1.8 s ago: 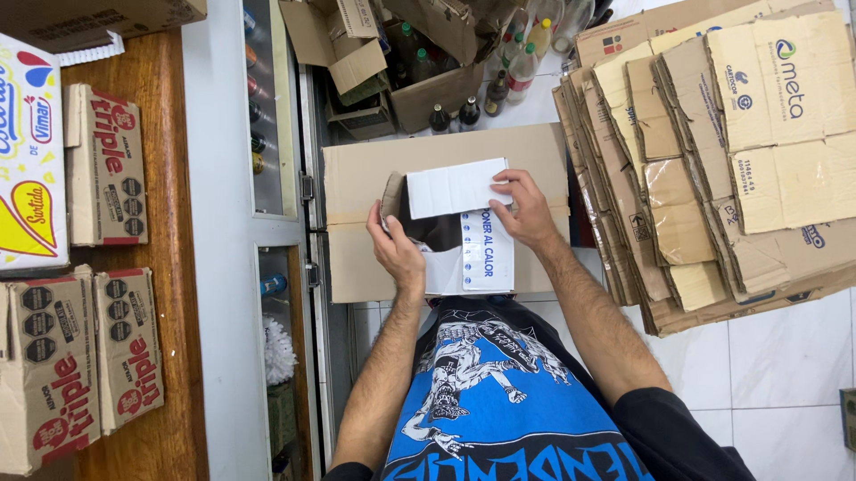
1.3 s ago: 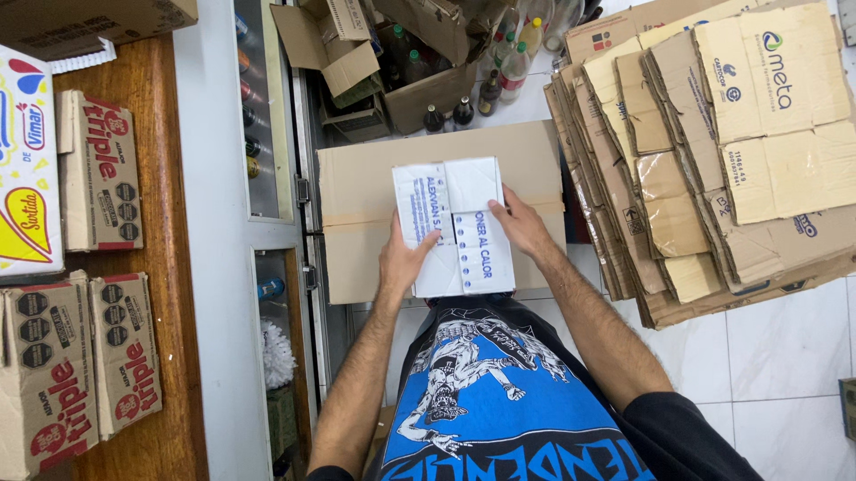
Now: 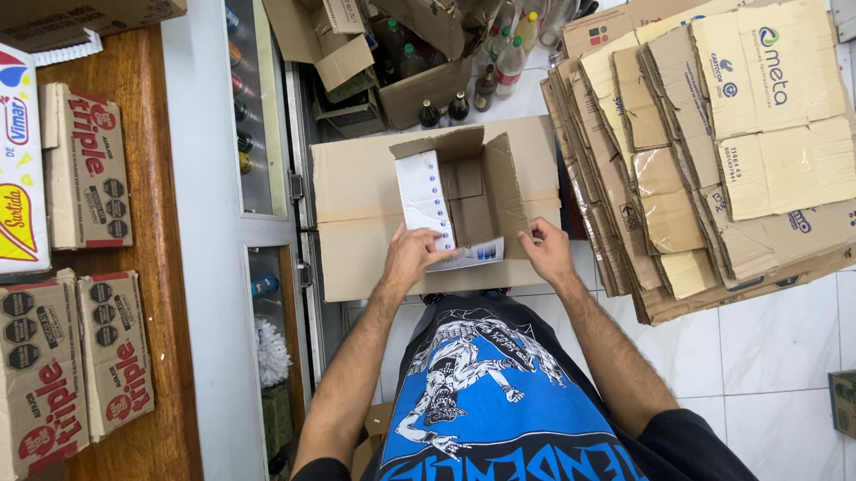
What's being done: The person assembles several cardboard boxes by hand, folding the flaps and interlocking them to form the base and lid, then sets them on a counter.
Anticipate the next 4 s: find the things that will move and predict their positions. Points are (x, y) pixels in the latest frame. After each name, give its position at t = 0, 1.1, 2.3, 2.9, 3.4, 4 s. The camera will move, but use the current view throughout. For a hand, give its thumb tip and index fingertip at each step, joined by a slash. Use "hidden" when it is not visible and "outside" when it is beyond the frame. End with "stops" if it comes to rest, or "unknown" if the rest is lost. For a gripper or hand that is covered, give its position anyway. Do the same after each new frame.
white Guaymallen cardboard box: (459, 200) (453, 217) (431, 212) (118, 340) outside outside
left hand: (459, 257)/(438, 260) (421, 209)/(407, 196) (404, 273)/(371, 246) outside/(115, 446) outside outside
right hand: (521, 233)/(523, 232) (472, 182)/(463, 171) (468, 225)/(473, 186) (222, 368)/(220, 267) outside outside

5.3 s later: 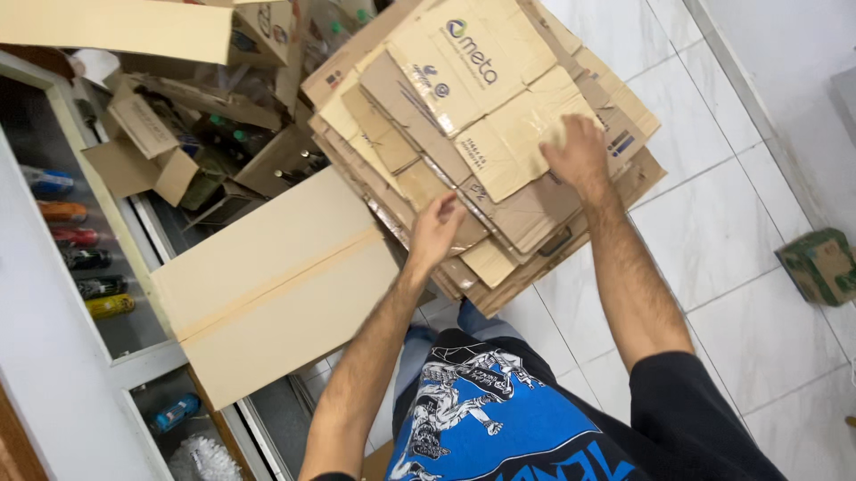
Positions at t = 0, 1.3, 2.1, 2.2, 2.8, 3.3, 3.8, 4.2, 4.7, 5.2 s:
small tan Meta cardboard box: (492, 87) (269, 333) (207, 339) (218, 335) (227, 321) (238, 326) (233, 323) (248, 321) (189, 309) (252, 322)
left hand: (467, 212)/(457, 195) (265, 313)/(241, 286) (240, 373)/(236, 351) (244, 380)/(232, 355) (286, 344)/(280, 348) (280, 309)/(222, 297) (219, 324)/(216, 314) (258, 315)/(239, 308) (197, 355)/(216, 328) (305, 374)/(287, 336)
right hand: (540, 145)/(559, 119) (319, 343)/(314, 349) (249, 299)/(242, 279) (266, 276)/(249, 258) (266, 260)/(254, 242) (245, 262)/(261, 230) (273, 275)/(262, 254) (280, 273)/(299, 248) (283, 280)/(294, 257) (320, 315)/(326, 282)

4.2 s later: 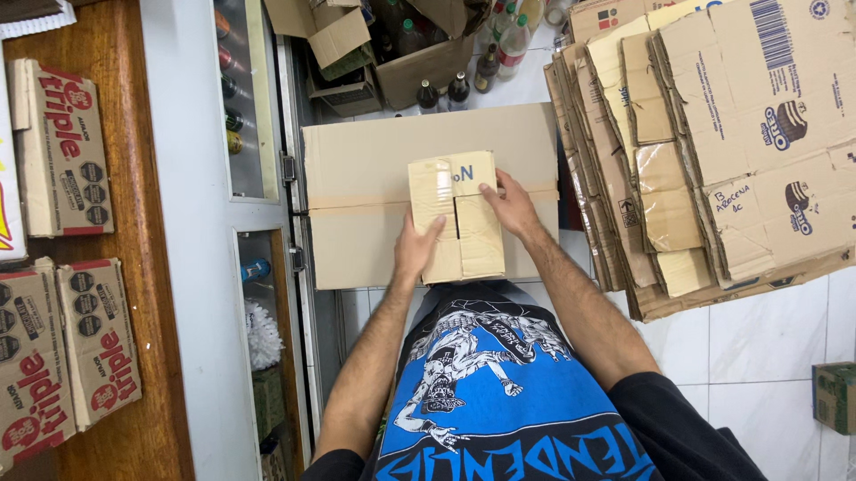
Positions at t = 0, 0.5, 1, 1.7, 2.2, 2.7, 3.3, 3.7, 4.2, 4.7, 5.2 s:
small tan Meta cardboard box: (456, 216) (449, 180) (456, 219) (454, 217) (450, 223) (448, 223) (458, 232) (434, 220) (309, 266) (186, 432) outside
left hand: (446, 215)/(412, 197) (396, 227)/(399, 208) (472, 292)/(451, 247) (461, 229)/(418, 194) (444, 224)/(412, 198) (409, 216)/(399, 207) (448, 239)/(426, 231) (406, 243)/(385, 228) (330, 364)/(270, 356) outside outside
right hand: (476, 182)/(492, 166) (524, 194)/(515, 174) (488, 241)/(496, 211) (479, 176)/(472, 160) (464, 169)/(477, 171) (464, 191)/(481, 200) (476, 215)/(503, 191) (457, 212)/(479, 184) (347, 271)/(357, 210) (196, 403)/(199, 355) outside/(94, 479)

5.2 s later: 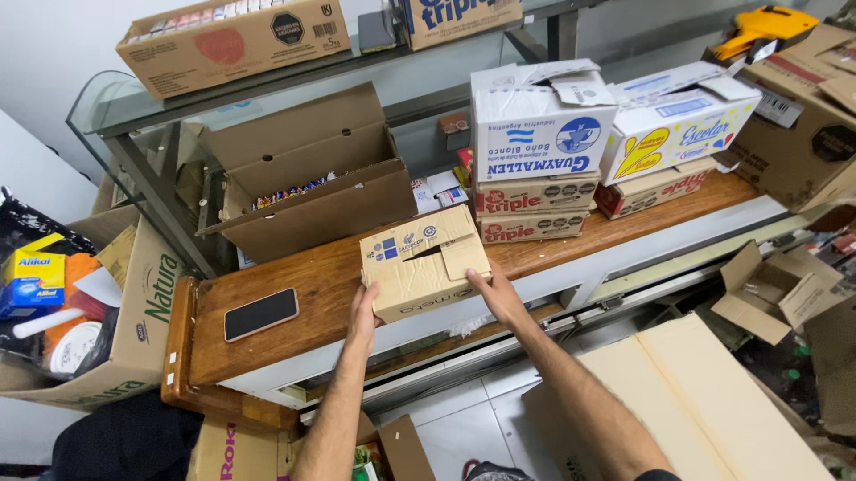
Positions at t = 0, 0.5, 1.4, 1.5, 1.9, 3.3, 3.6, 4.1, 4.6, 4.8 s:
small tan Meta cardboard box: (424, 262) (406, 253) (434, 241) (433, 231) stops
left hand: (377, 284)/(373, 279) (366, 260)/(357, 264) (410, 260)/(386, 249) (462, 282)/(447, 264) (642, 402)/(650, 390) outside outside outside outside/(827, 397) (827, 471)/(832, 404)
right hand: (462, 267)/(479, 257) (470, 256)/(464, 241) (499, 279)/(500, 255) (513, 287)/(518, 265) (649, 382)/(662, 366) outside outside outside outside outside

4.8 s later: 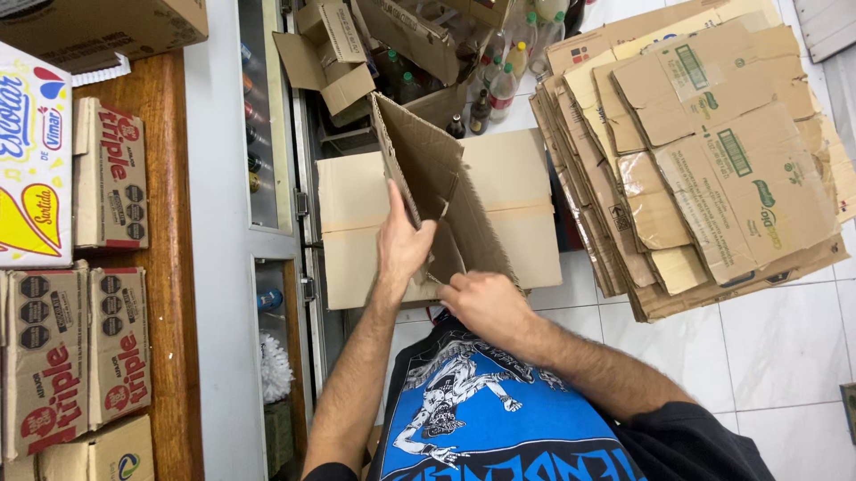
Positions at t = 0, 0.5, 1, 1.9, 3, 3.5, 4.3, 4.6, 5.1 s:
brown Oreo cardboard box: (444, 203) (451, 203) (472, 206) (460, 206) (455, 210) (461, 208) (470, 211) stops
left hand: (431, 225)/(386, 178) (381, 265)/(373, 225) (420, 280)/(416, 237) (471, 233)/(431, 193) (391, 213)/(377, 200) (446, 223)/(404, 207) (456, 257)/(434, 230) (481, 320)/(468, 288) (468, 241)/(424, 207)
right hand: (444, 299)/(446, 292) (519, 186)/(512, 145) (508, 151)/(490, 123) (482, 145)/(491, 111) (484, 161)/(482, 142) (477, 180)/(492, 169) (495, 232)/(506, 196) (519, 233)/(513, 198) (478, 228)/(483, 199)

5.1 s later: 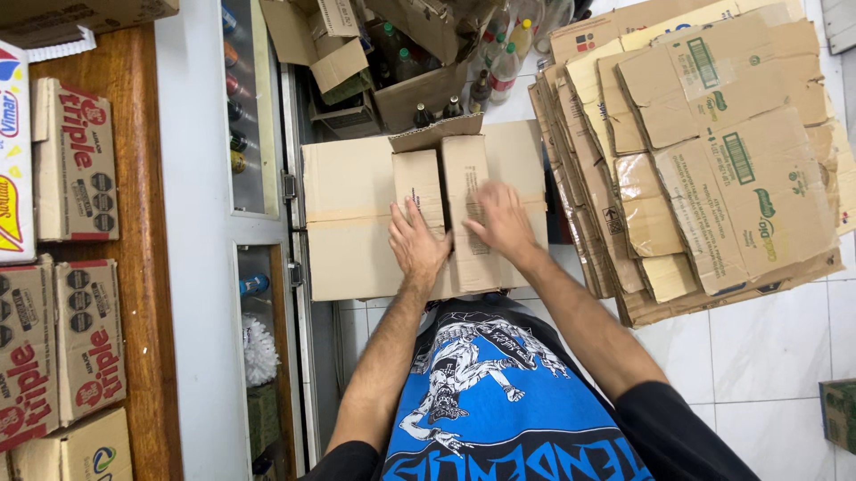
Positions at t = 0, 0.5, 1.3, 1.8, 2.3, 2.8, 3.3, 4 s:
brown Oreo cardboard box: (448, 211) (445, 217) (446, 221) (405, 220) (287, 366) outside outside outside
left hand: (453, 234)/(408, 198) (428, 226)/(400, 207) (423, 263)/(406, 254) (381, 310)/(359, 285) outside/(316, 457) outside outside outside
right hand: (462, 223)/(469, 192) (458, 168)/(445, 136) (493, 226)/(489, 223) (448, 239)/(438, 203) (372, 373)/(328, 333) outside/(187, 414) outside outside/(11, 441)

